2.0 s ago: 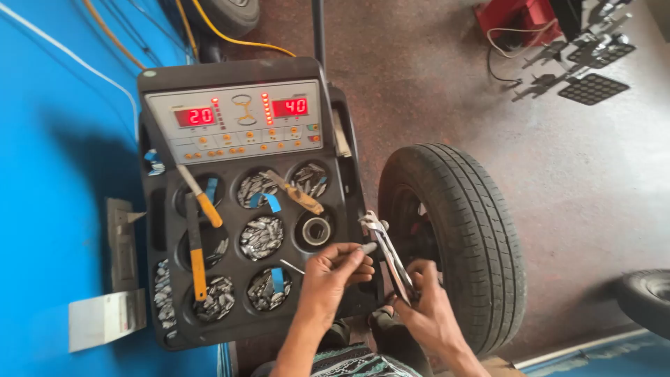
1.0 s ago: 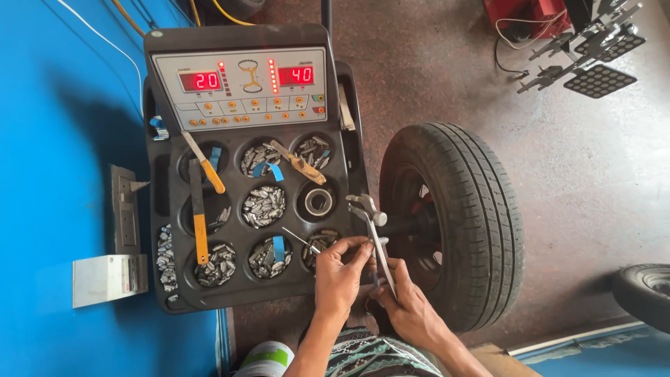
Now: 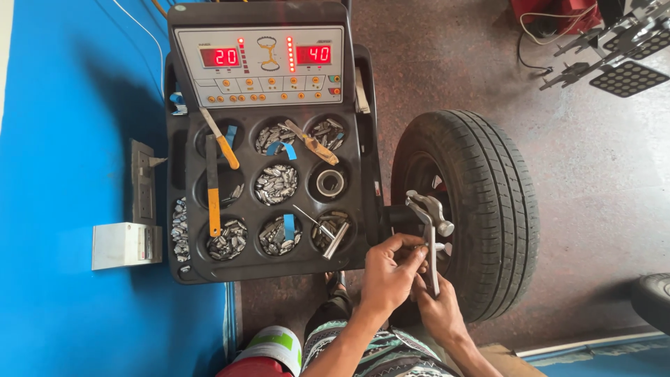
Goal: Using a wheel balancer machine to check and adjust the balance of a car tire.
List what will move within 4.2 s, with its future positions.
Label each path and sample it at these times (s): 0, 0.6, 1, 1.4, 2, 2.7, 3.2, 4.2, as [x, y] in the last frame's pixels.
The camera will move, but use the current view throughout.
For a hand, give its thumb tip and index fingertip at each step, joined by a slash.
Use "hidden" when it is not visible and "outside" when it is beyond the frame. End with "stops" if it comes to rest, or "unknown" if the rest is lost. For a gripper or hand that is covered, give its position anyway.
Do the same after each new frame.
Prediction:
steel wheel-weight hammer pliers: [431, 239] [429, 238] [444, 232] [448, 230] [566, 262] [522, 255] [526, 237] [504, 223]
silver clip-on wheel weight: [437, 247] [435, 247] [455, 245] [469, 240] [522, 218] [484, 199] [470, 207] [492, 205]
left hand: [424, 250]/[426, 246] [428, 247]/[431, 245] [447, 245]/[447, 243] [456, 242]/[457, 238] [516, 215]/[518, 209] [486, 190]/[485, 191] [471, 199]/[468, 204] [491, 193]/[490, 191]
right hand: [415, 278]/[411, 283] [416, 274]/[411, 281] [429, 271]/[422, 276] [439, 271]/[431, 259] [544, 286]/[538, 264] [522, 276]/[514, 265] [525, 253]/[521, 247] [516, 249]/[502, 238]

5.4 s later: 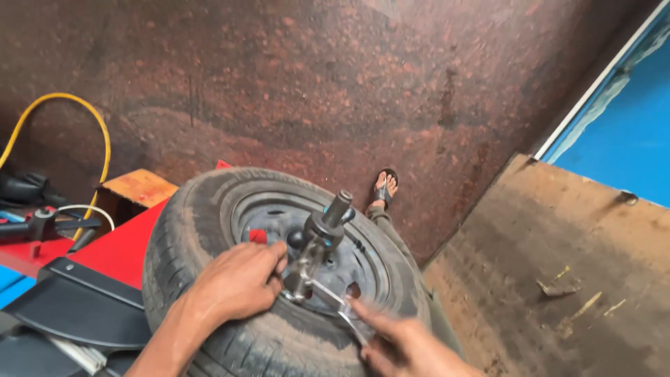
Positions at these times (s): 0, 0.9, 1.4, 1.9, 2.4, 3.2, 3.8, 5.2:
steel wheel-weight hammer pliers: [330, 298] [434, 243] [379, 227] [341, 225] [129, 310] [131, 299] [136, 294] [109, 293]
car tire on dark steel rim: [291, 267] [257, 360] [271, 339] [262, 336] [273, 276] [254, 299] [263, 291] [293, 256]
left hand: [275, 277]/[275, 261] outside outside outside [340, 375]/[306, 343] outside outside outside
right hand: [391, 273]/[397, 224] [430, 315]/[478, 266] [396, 284]/[416, 273] [334, 262]/[351, 244] [183, 350]/[205, 297] [178, 342]/[210, 291] [179, 334]/[208, 282] [165, 337]/[202, 285]

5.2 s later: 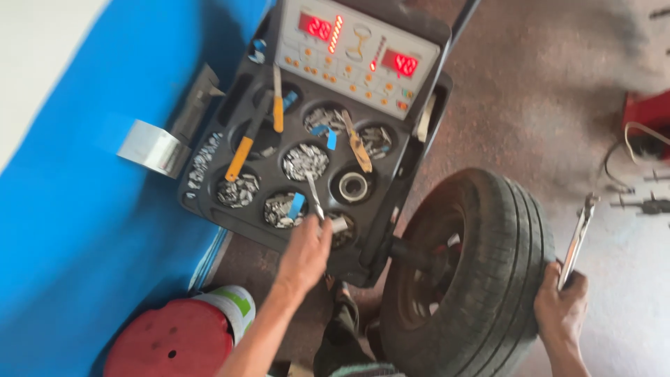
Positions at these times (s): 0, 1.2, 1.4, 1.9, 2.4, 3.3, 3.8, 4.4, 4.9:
steel wheel-weight hammer pliers: [577, 241] [551, 218] [544, 231] [525, 261] [493, 254] [398, 240] [366, 255] stops
small dull clip-on wheel weight: hidden hidden hidden [404, 269] [452, 257] [451, 258] stops
metal T-handle tool: [319, 209] [300, 182] stops
left hand: [316, 245]/[324, 221] [354, 233]/[344, 221] [353, 234]/[349, 226] [398, 275]/[395, 262] [451, 260]/[449, 257] [450, 264]/[450, 262] [442, 268]/[442, 266] stops
right hand: [552, 265]/[566, 277] [555, 255]/[567, 263] [555, 254]/[565, 259] [552, 258]/[560, 258] [547, 262]/[558, 270] [485, 237]/[467, 216] [475, 250]/[444, 235] [467, 250]/[436, 221] [486, 257]/[448, 239]

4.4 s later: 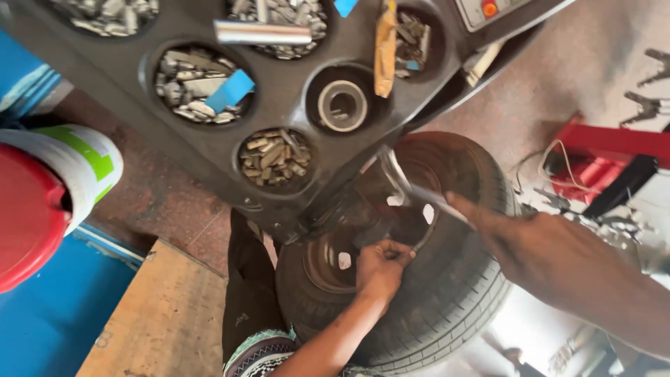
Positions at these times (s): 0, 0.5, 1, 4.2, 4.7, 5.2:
steel wheel-weight hammer pliers: [427, 197] [438, 207] [459, 204] hidden hidden hidden
right hand: [482, 249]/[451, 191] [504, 270]/[458, 223] [508, 271]/[455, 218] unknown

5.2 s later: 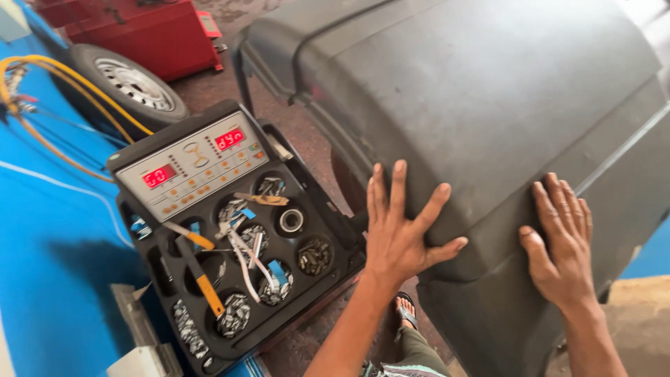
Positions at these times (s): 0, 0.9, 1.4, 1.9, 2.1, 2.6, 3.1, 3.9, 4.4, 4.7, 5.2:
left hand: [468, 240]/[447, 183] [468, 221]/[454, 180] [477, 221]/[462, 182] [475, 222]/[462, 183] [474, 221]/[462, 183] [474, 220]/[461, 185] stops
right hand: [526, 230]/[540, 185] [520, 225]/[532, 178] [524, 226]/[535, 179] [525, 225]/[537, 180] [538, 217]/[534, 180] [531, 220]/[536, 182] stops

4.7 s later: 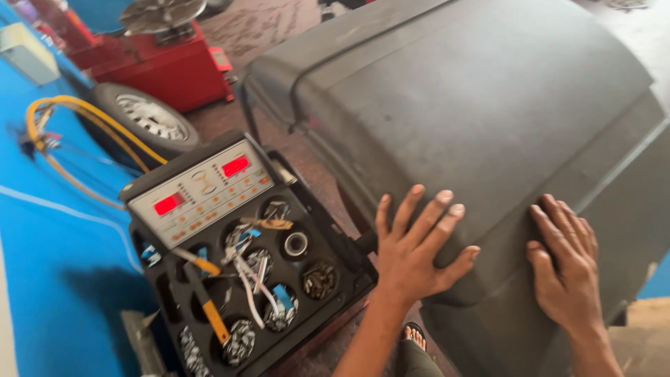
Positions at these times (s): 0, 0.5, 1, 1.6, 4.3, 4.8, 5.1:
car tire on dark steel rim: [354, 204] [354, 204] [354, 204] [354, 204] [422, 185] stops
left hand: [474, 244]/[457, 208] [472, 242]/[453, 207] [474, 240]/[453, 205] [475, 244]/[455, 207] [409, 161]/[391, 187] [433, 174]/[397, 200] [434, 175]/[399, 201]
right hand: [534, 242]/[537, 208] [532, 238]/[533, 203] [530, 239]/[530, 203] [533, 239]/[536, 205] outside [425, 148]/[421, 133] [426, 150]/[427, 137]

